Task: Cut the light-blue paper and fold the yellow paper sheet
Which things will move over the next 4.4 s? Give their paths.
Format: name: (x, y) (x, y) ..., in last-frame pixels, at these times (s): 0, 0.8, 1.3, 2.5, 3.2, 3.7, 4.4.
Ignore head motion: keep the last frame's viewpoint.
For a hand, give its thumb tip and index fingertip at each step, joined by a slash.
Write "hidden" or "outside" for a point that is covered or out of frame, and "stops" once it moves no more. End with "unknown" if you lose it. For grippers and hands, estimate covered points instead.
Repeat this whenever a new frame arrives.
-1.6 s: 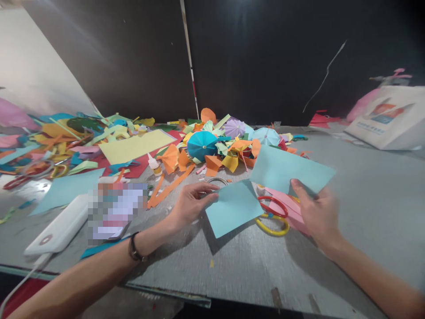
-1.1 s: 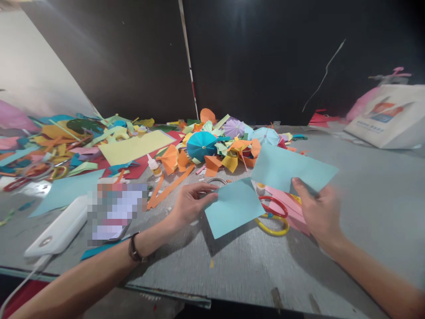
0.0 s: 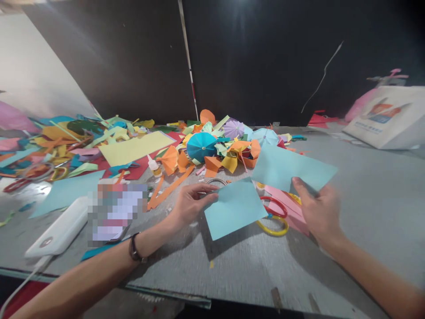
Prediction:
light-blue paper sheet: (235, 209) (235, 209) (236, 212) (241, 231) (241, 235) (243, 232) (233, 221)
light-blue paper sheet: (292, 171) (293, 171) (285, 174) (263, 213) (266, 215) (270, 183) (259, 197)
left hand: (220, 196)/(219, 192) (219, 196)/(219, 192) (221, 197)/(220, 194) (230, 220)/(225, 210) (228, 215)/(234, 210) (228, 212)/(223, 213) (224, 199)/(218, 201)
right hand: (294, 177)/(292, 181) (294, 177)/(293, 179) (288, 180)/(293, 169) (253, 209)/(262, 215) (254, 206)/(265, 218) (276, 190)/(272, 185) (260, 207)/(253, 205)

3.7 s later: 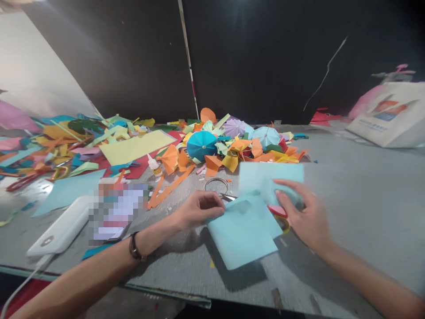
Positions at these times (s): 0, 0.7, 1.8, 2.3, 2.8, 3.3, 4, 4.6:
light-blue paper sheet: (244, 232) (233, 221) (216, 234) (235, 232) (233, 231) (240, 209) (246, 204) (243, 205)
light-blue paper sheet: (271, 183) (260, 196) (241, 232) hidden hidden hidden hidden hidden
left hand: (228, 212)/(223, 212) (224, 198)/(219, 201) (228, 207)/(222, 208) (228, 204)/(224, 209) (229, 205)/(222, 206) (224, 196)/(222, 187) (225, 200)/(227, 195) (223, 203)/(221, 215)
right hand: (278, 189)/(273, 185) (261, 207)/(254, 204) (253, 229)/(241, 223) (255, 241)/(239, 239) (264, 206)/(252, 208) (258, 207)/(256, 203) (249, 228)/(251, 234) (255, 217)/(256, 229)

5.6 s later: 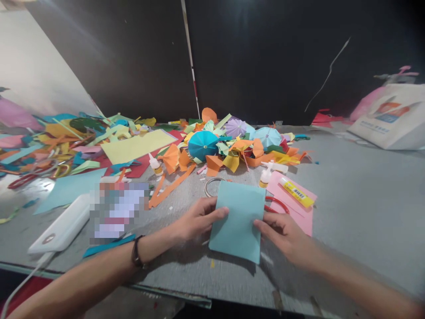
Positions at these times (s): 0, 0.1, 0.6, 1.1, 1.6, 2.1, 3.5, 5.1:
light-blue paper sheet: (237, 222) (236, 224) (227, 207) (228, 207) (229, 204) (232, 198) (226, 221) (218, 253)
light-blue paper sheet: hidden hidden hidden hidden (229, 234) (224, 227) (218, 253) hidden
left hand: (231, 211)/(225, 219) (231, 212)/(226, 221) (223, 194)/(223, 200) (225, 197)/(219, 207) (227, 200)/(223, 210) (218, 199)/(226, 200) (217, 207)/(226, 208) (230, 207)/(226, 213)
right hand: (253, 220)/(256, 239) (250, 222)/(256, 243) (251, 239)/(246, 217) (255, 230)/(246, 231) (260, 236)/(242, 233) (268, 217)/(256, 218) (271, 250)/(255, 252) (252, 224)/(250, 227)

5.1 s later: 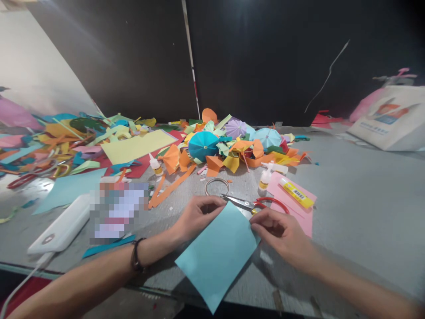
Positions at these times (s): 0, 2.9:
light-blue paper sheet: (218, 253) (202, 201)
scissors with red and yellow handles: (256, 206) (268, 222)
left hand: (230, 207)/(226, 213) (205, 176)/(208, 183)
right hand: (252, 225)/(251, 227) (302, 216)/(252, 230)

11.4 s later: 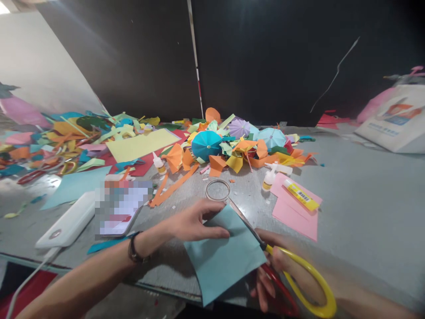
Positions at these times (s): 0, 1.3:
light-blue paper sheet: (224, 253) (228, 228)
scissors with red and yellow handles: (270, 252) (265, 217)
left hand: (232, 236)/(218, 229) (230, 208)/(227, 201)
right hand: (271, 250)/(244, 237) (265, 215)/(259, 213)

